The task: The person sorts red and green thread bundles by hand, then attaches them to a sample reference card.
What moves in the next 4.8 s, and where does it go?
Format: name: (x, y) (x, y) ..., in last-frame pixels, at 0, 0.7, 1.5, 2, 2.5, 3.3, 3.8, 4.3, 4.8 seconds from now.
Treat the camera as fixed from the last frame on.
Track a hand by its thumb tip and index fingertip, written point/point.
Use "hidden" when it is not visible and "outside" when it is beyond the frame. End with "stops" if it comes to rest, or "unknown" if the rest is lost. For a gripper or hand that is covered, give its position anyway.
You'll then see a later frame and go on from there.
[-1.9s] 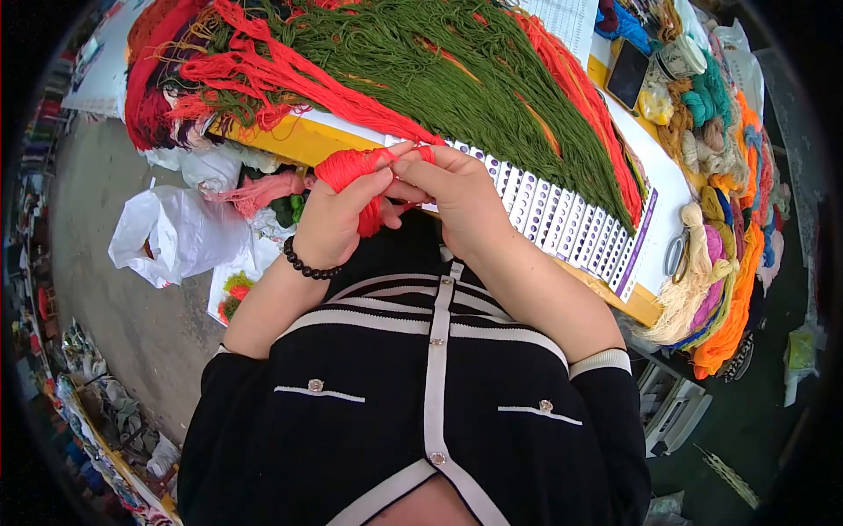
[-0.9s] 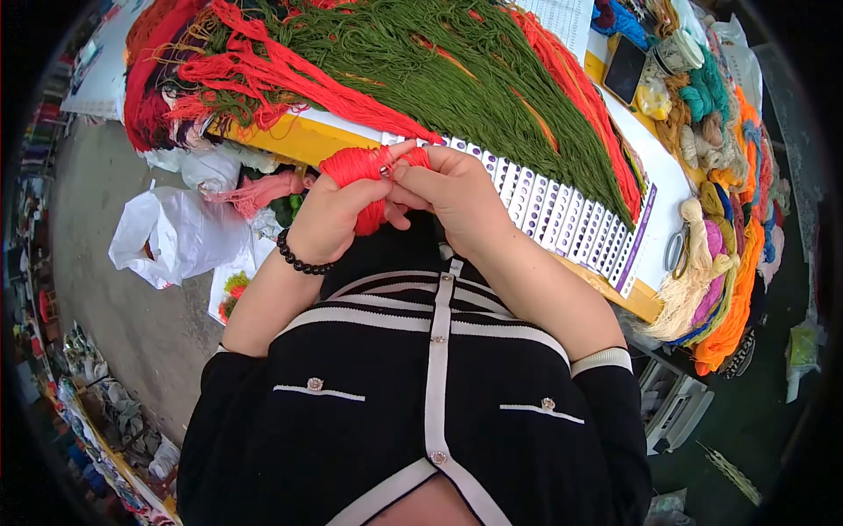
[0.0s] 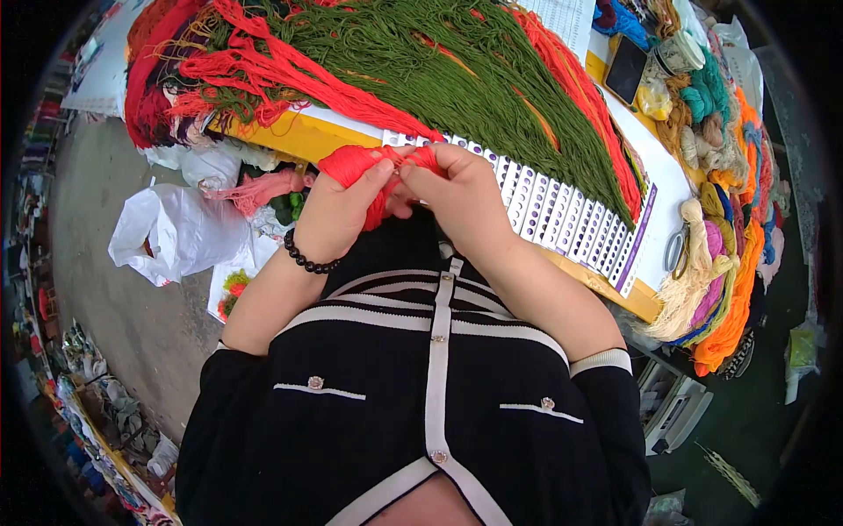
thick red thread bundle: (353, 167) (266, 202) (399, 122) (401, 121) (391, 112) (378, 99) (250, 121) (351, 159) (338, 165)
small bunch of red strands: (423, 159) (613, 200) (595, 196) (592, 194) (584, 195) (466, 137) (368, 93) (368, 93) hidden
left hand: (382, 168)/(403, 155) (143, 188)/(146, 180) (460, 140)/(456, 133) (454, 143)/(450, 136) (438, 135)/(429, 124) (411, 95)/(421, 99) (204, 43)/(218, 32) (386, 172)/(401, 134) (376, 187)/(397, 149)
right hand: (407, 176)/(406, 181) (758, 204)/(753, 199) (477, 139)/(474, 157) (470, 136)/(473, 155) (480, 143)/(477, 149) (484, 138)/(479, 139) (487, 147)/(479, 139) (392, 174)/(385, 182) (400, 168)/(390, 171)

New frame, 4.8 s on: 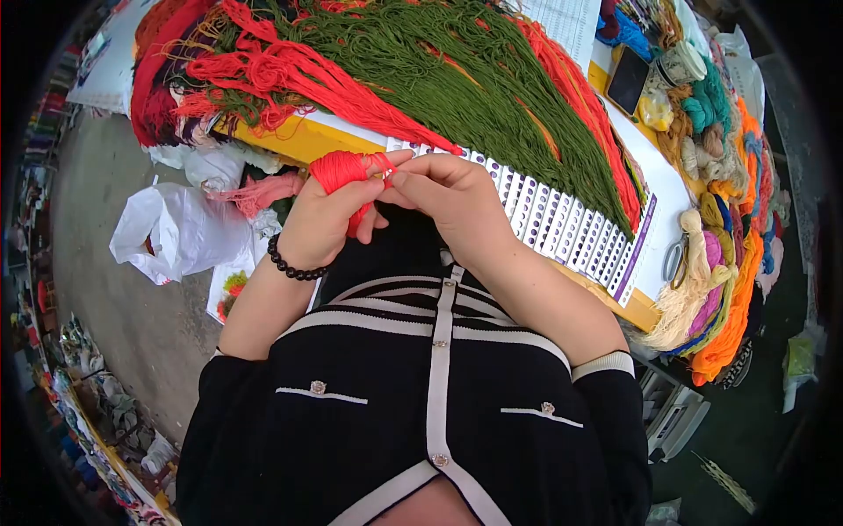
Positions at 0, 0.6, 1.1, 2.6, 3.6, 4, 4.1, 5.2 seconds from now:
thick red thread bundle: (341, 171) (326, 169) (361, 183) (350, 182) (355, 185) (362, 190) (360, 190) (289, 200)
small bunch of red strands: hidden (415, 159) hidden (415, 177) (423, 181) (422, 184) (423, 183) (593, 205)
left hand: (378, 194)/(400, 158) (364, 158)/(380, 145) (393, 206)/(408, 154) (379, 202)/(404, 177) (385, 202)/(409, 167) (399, 208)/(416, 172) (397, 205)/(415, 172) (176, 174)/(181, 159)
right hand: (402, 176)/(392, 179) (441, 147)/(428, 153) (395, 178)/(392, 190) (404, 185)/(389, 181) (404, 191)/(402, 208) (397, 196)/(398, 208) (398, 195)/(399, 207) (742, 207)/(740, 210)

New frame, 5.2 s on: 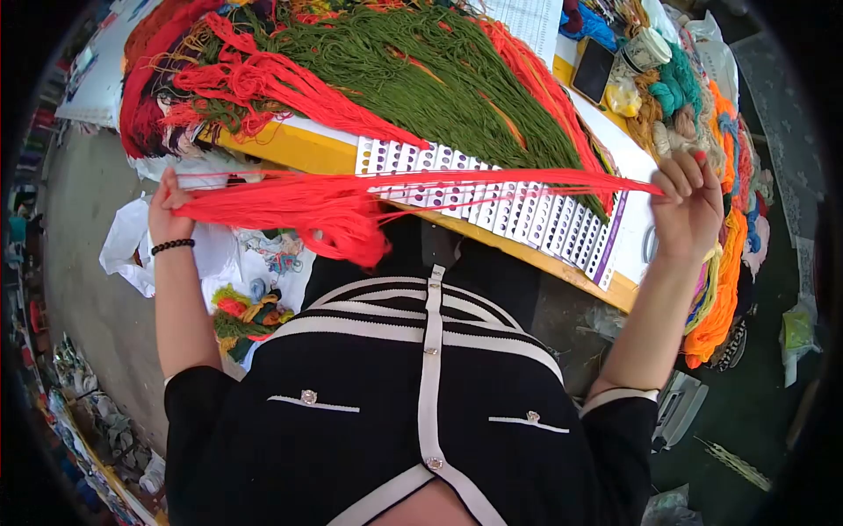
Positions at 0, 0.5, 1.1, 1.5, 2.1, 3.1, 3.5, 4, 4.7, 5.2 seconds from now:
thick red thread bundle: (270, 205) (273, 174) (392, 131) (392, 132) (394, 123) (296, 142) (306, 158) (353, 176) (340, 168) (322, 165)
small bunch of red strands: (553, 179) (620, 217) (588, 205) (577, 203) (571, 202) (378, 119) (362, 110) (362, 110) hidden hidden
left hand: (162, 181)/(167, 167) (316, 141)/(340, 137) (443, 148)/(440, 144) (438, 153)/(434, 147) (438, 140)/(434, 131) (287, 79)/(301, 70) (312, 130)/(324, 123) (390, 194)/(402, 157) (368, 155)/(391, 161) (344, 153)/(364, 138)
right hand: (707, 165)/(706, 167) (535, 150)/(535, 145) (459, 149)/(459, 167) (455, 145)/(458, 159) (467, 154)/(462, 156) (467, 155)/(461, 151) (453, 160)/(453, 157) (387, 178)/(376, 182) (403, 172)/(394, 174) (446, 129)/(428, 133)

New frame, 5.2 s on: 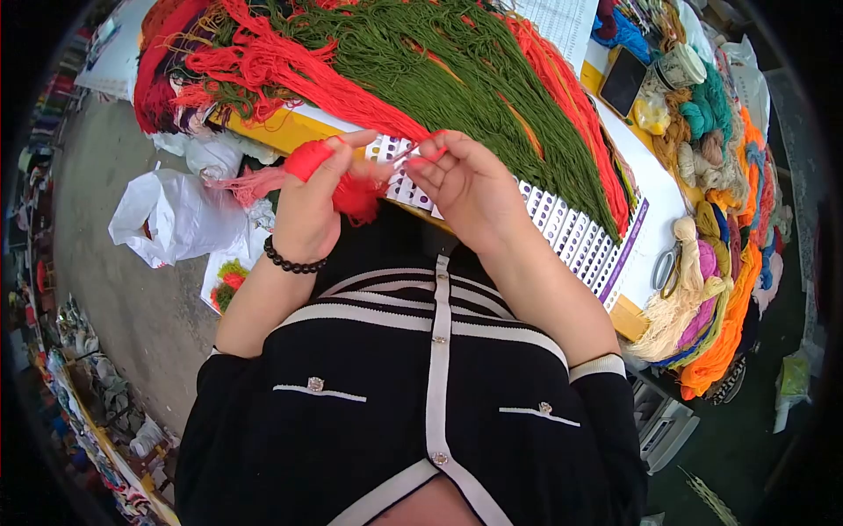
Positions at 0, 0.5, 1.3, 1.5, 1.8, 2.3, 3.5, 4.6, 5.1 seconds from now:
thick red thread bundle: (320, 164) (350, 178) (338, 172) (326, 168) (350, 175) (353, 179) (353, 180) (359, 181) (292, 197)
small bunch of red strands: (424, 145) (406, 167) (409, 165) (416, 155) (410, 166) (415, 169) (414, 172) (415, 175) (523, 144)
left hand: (344, 153)/(368, 138) (387, 201)/(406, 157) (374, 169)/(392, 164) (357, 163)/(376, 154) (387, 192)/(407, 153) (383, 197)/(407, 161) (383, 199)/(405, 158) (389, 198)/(411, 167) (210, 160)/(222, 122)
right hand: (453, 135)/(433, 137) (388, 180)/(387, 192) (398, 174)/(389, 178) (417, 161)/(406, 163) (403, 174)/(388, 183) (397, 182)/(382, 176) (399, 183)/(391, 191) (398, 187)/(390, 194) (589, 158)/(584, 156)

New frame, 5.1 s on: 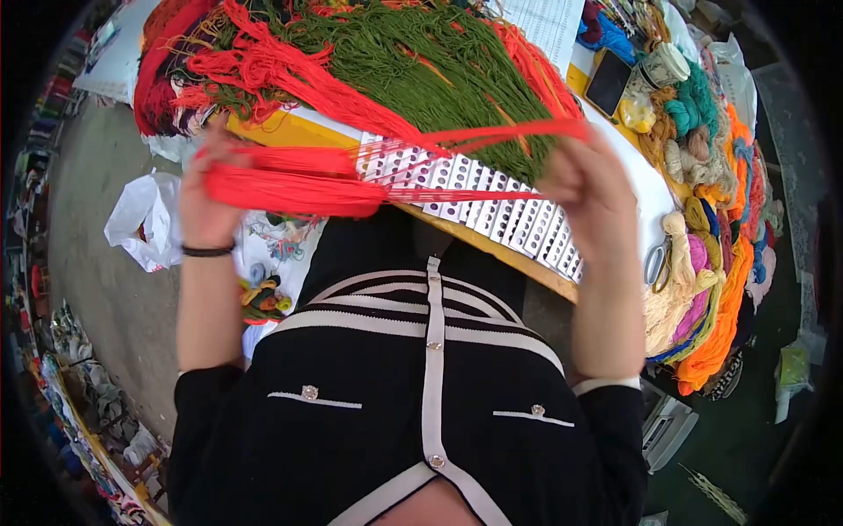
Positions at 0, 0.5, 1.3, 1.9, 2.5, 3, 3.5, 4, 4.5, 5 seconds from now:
thick red thread bundle: (290, 184) (226, 220) (394, 202) (411, 154) (406, 136) (409, 123) (401, 128) (301, 125) (312, 208) (347, 177)
small bunch of red strands: (507, 133) (559, 226) (508, 237) (604, 228) (595, 219) (587, 217) (479, 162) (386, 107) (366, 108) (366, 108)
left hand: (211, 153)/(223, 118) (139, 184)/(139, 170) (450, 232)/(446, 230) (443, 138)/(450, 143) (458, 160)/(454, 152) (459, 146)/(457, 135) (444, 138)/(454, 134) (277, 45)/(294, 30) (306, 177)/(327, 171) (379, 197)/(390, 155)
right hand: (570, 143)/(565, 142) (716, 220)/(712, 214) (557, 238)/(549, 223) (478, 163)/(476, 164) (469, 155)/(477, 169) (479, 160)/(479, 163) (484, 157)/(480, 159) (482, 161)/(480, 158) (459, 166)/(464, 154) (372, 181)/(363, 190)

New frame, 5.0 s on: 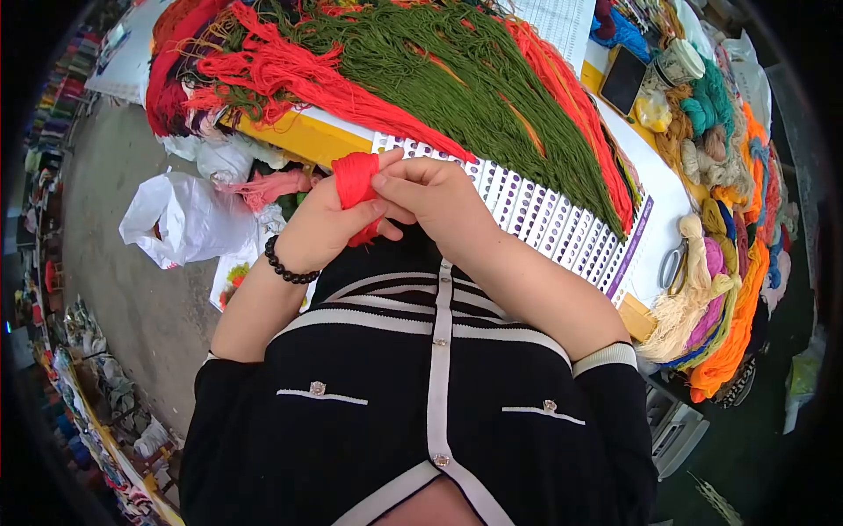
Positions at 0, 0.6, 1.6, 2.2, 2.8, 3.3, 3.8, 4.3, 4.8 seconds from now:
thick red thread bundle: (356, 179) (337, 171) (362, 175) (364, 176) (353, 173) (338, 167) (363, 179) (345, 169) (367, 181)
left hand: (388, 200)/(399, 157) (362, 184)/(379, 160) (396, 196)/(410, 172) (392, 194)/(410, 163) (374, 188)/(396, 169) (360, 159)/(384, 154) (387, 193)/(400, 157) (365, 181)/(384, 153) (394, 202)/(409, 164)
right hand: (381, 183)/(372, 192) (392, 171)/(380, 169) (394, 170)/(392, 187) (390, 182)/(388, 198) (398, 175)/(384, 173) (409, 164)/(399, 173) (391, 183)/(384, 192) (418, 160)/(404, 166) (395, 184)/(389, 197)

